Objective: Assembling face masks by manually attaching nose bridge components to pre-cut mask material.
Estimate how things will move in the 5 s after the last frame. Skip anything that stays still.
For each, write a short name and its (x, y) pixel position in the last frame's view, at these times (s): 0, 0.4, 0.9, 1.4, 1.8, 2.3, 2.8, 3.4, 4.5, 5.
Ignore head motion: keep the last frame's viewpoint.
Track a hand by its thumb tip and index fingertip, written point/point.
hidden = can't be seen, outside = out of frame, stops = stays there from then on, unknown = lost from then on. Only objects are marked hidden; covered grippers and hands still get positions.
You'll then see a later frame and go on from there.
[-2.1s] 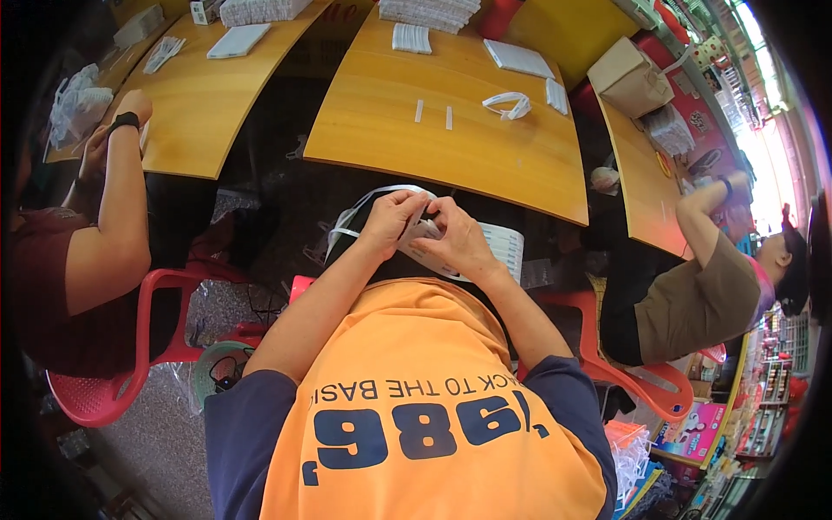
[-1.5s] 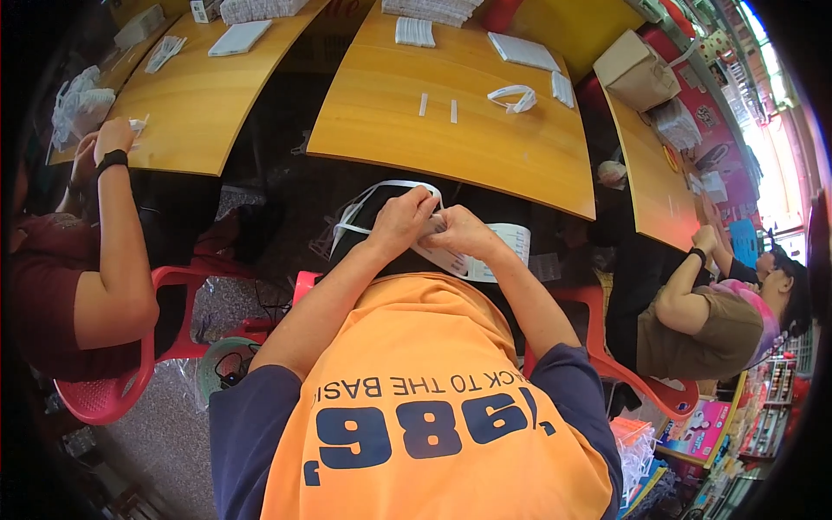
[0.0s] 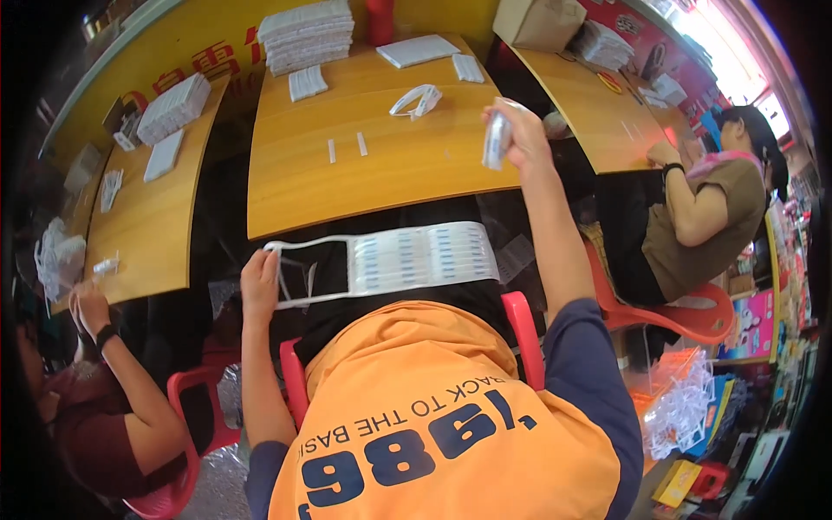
long printed sheet of white strips: (403, 259) (394, 265) (408, 266) (412, 265) (412, 266) (411, 267) (414, 266) (414, 276) (417, 256) (431, 260)
bunch of white printed strips: (495, 139) (456, 107) stops
thin bunch of white strips: hidden hidden hidden hidden hidden hidden hidden hidden (524, 158) (598, 189)
left hand: (281, 251)/(281, 263) (313, 261)/(307, 266) (351, 247)/(350, 248) (349, 241)/(355, 239) (349, 235)/(359, 238) (353, 238)/(363, 238) (354, 235)/(359, 238) (361, 234)/(368, 241) (338, 240)/(343, 251) (302, 260)/(290, 263)
right hand: (500, 102)/(498, 102) (432, 147)/(438, 136) (371, 255)/(365, 242) (370, 255)/(363, 236) (369, 254)/(363, 241) (365, 257)/(353, 244) (368, 259)/(367, 255) (372, 261)/(370, 237) (552, 157)/(547, 155) (616, 199)/(616, 194)

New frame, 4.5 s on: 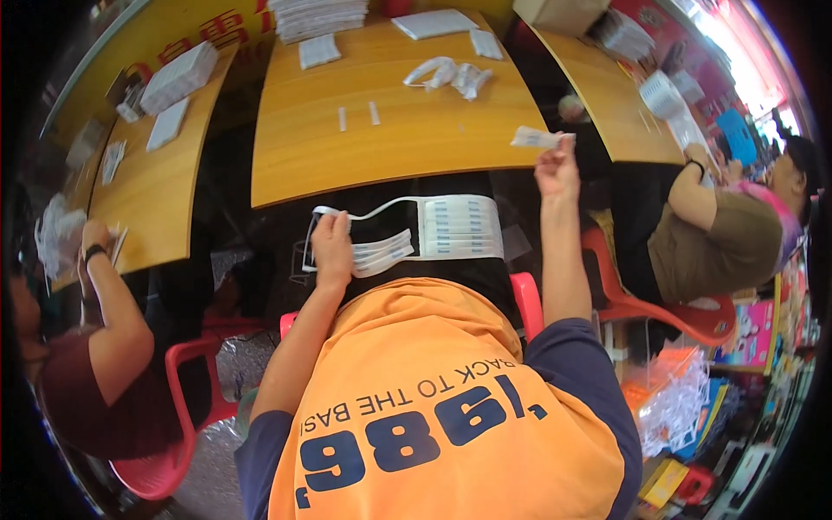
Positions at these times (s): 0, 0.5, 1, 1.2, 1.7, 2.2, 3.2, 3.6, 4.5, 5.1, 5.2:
thin bunch of white strips: (541, 138) (611, 177) (512, 146) (468, 150) (449, 172) (404, 147) (411, 163) (389, 153) (419, 126) stops
curled bunch of white strips: (430, 73) (430, 73) (430, 73) (430, 73) (430, 73) (430, 73) (430, 73) (430, 73) (440, 88) (405, 72) (397, 84)
straight white strip: hidden hidden hidden hidden hidden (483, 141) (484, 100) stops
curved white strip: hidden hidden hidden hidden hidden hidden (451, 123) (441, 91) stops
white strip: hidden hidden hidden hidden hidden hidden hidden (430, 151) (502, 157) (504, 124) (504, 124)
left hand: (345, 211)/(350, 222) (307, 231)/(294, 233) (451, 164)/(459, 179) (464, 137)/(474, 146) (453, 157)/(457, 159) (389, 127)/(395, 123) (393, 135)/(399, 133) (384, 126)/(392, 136) (420, 81)/(420, 73) (384, 98)/(403, 78) (381, 102)/(397, 83)
right hand: (569, 138)/(564, 136) (631, 188)/(632, 183) (527, 175)/(535, 159) (496, 186)/(495, 164) (466, 154)/(464, 141) (498, 120)/(504, 112) (461, 110)/(465, 104) (459, 152)/(461, 151) (529, 134)/(529, 133) (424, 69)/(422, 55) (413, 77)/(403, 68)

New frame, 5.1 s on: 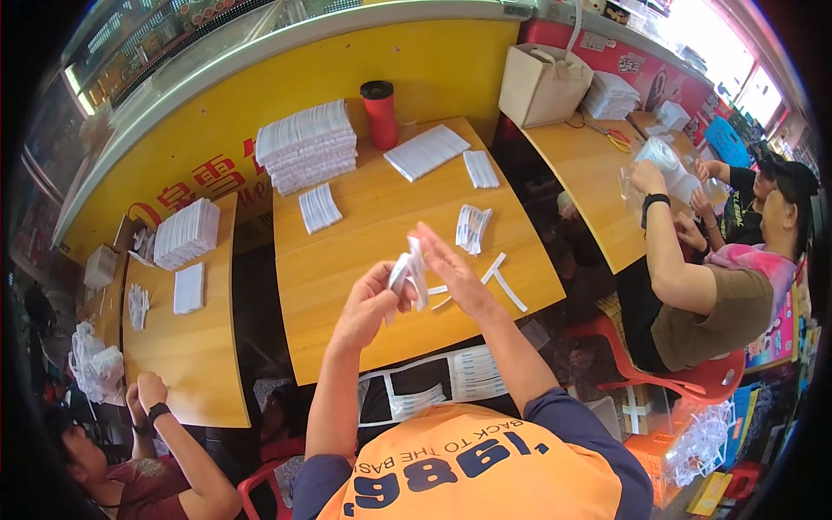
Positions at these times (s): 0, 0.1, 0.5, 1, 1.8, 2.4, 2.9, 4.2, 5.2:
curled bunch of white strips: (408, 273) (403, 290) (394, 307) (389, 312) (380, 316) (303, 302) (373, 330) (394, 332) (390, 321)
curved white strip: hidden hidden hidden hidden hidden (407, 358) (421, 231) (411, 232) (411, 232)
left hand: (393, 298)/(407, 272) (392, 307)/(402, 281) (393, 301)/(394, 291) (397, 299)/(386, 292) (378, 299)/(376, 297) (299, 284)/(299, 282) (369, 308)/(363, 305) (393, 318)/(391, 311) (379, 315)/(370, 304)
right hand: (425, 258)/(419, 232) (416, 270)/(403, 249) (411, 297)/(407, 280) (405, 319)/(406, 302) (414, 329)/(419, 330) (428, 357)/(436, 356) (425, 231)/(428, 218) (416, 244)/(413, 240) (379, 255)/(381, 249)

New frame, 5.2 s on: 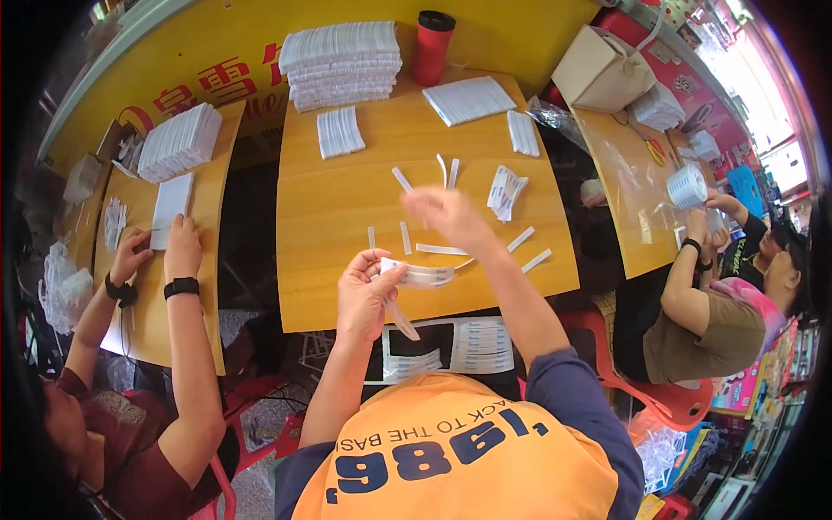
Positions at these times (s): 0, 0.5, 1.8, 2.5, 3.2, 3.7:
curled bunch of white strips: (413, 277) (416, 271) (438, 280) (399, 295) (411, 295) (432, 287)
curved white strip: hidden hidden hidden (463, 210) (477, 185) (477, 185)
left hand: (399, 267)/(389, 251) (433, 277)/(427, 274) (450, 281)/(443, 283) (406, 273)/(409, 274) (415, 281)/(415, 276) (438, 280)/(438, 275)
right hand: (410, 198)/(412, 191) (431, 259)/(433, 260) (457, 265)/(453, 266) (475, 178)/(474, 182) (554, 198)/(557, 193) (484, 261)/(480, 244)

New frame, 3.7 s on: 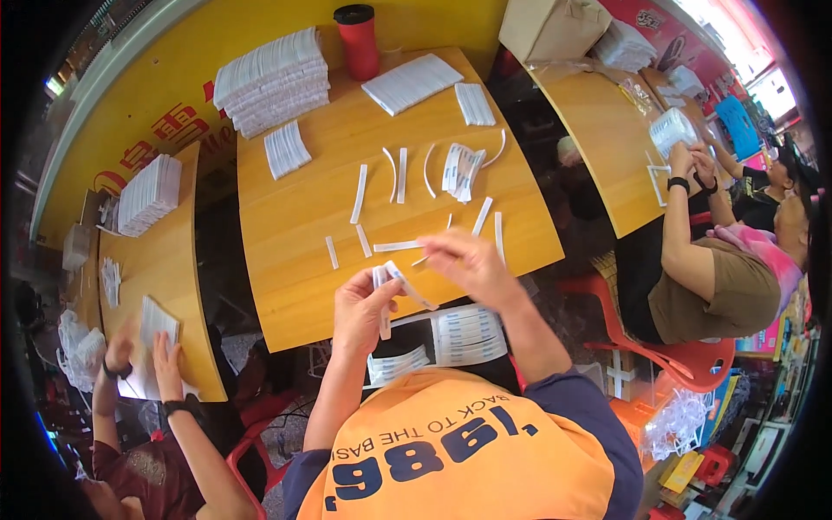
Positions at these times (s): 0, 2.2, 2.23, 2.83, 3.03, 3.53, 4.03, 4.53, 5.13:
thin bunch of white strips: (400, 246) (400, 246) (400, 246) (414, 245) (421, 252) stops
curled bunch of white strips: (391, 289) (390, 314) (389, 315) (363, 288) (365, 284) (368, 287) (357, 256) (355, 248) (347, 249)
left hand: (395, 281)/(396, 274) (399, 281)/(403, 277) (400, 283)/(403, 279) (355, 293)/(359, 285) (360, 301)/(364, 288) (355, 304)/(356, 287) (334, 270)/(336, 268) (331, 257)/(329, 254) (365, 276)/(346, 248)
right hand: (436, 253)/(429, 235) (412, 266)/(409, 256) (409, 269)/(406, 261) (423, 257)/(418, 248) (421, 258)/(415, 249) (394, 276)/(387, 275) (385, 241)/(386, 236) (383, 236)/(385, 230) (375, 260)/(367, 245)

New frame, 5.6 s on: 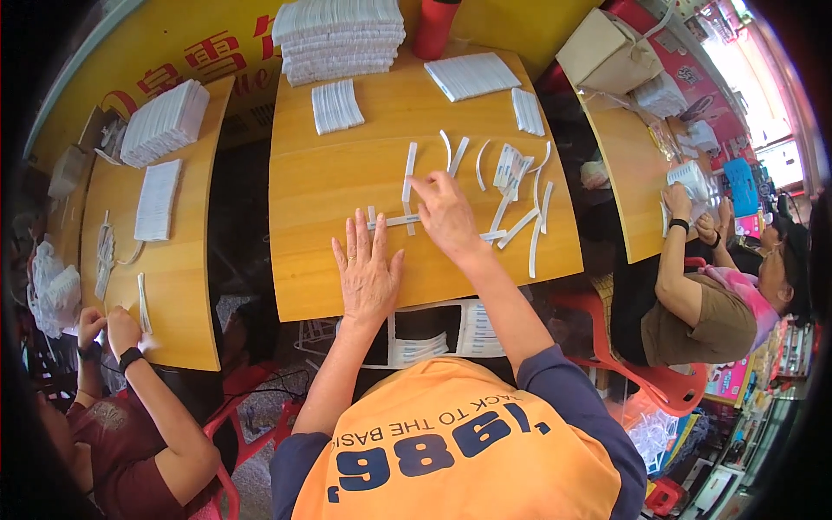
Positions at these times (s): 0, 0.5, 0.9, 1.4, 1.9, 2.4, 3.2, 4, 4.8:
white printed strip: (408, 173) (392, 185) (376, 180) (412, 270) (424, 261) (426, 280) (365, 226) (362, 227) (382, 225)
left hand: (397, 253)/(378, 218) (394, 251)/(373, 223) (384, 250)/(372, 228) (389, 244)/(406, 237) (425, 262)/(428, 255) (423, 279)/(426, 287) (364, 250)/(318, 219) (364, 251)/(320, 218) (367, 239)/(364, 232)
right hand: (420, 201)/(412, 184) (403, 184)/(401, 182) (389, 184)/(385, 180) (429, 301)/(428, 299) (439, 269)/(431, 252) (441, 288)/(438, 274) (388, 236)/(383, 222) (388, 238)/(381, 226) (411, 233)/(403, 221)

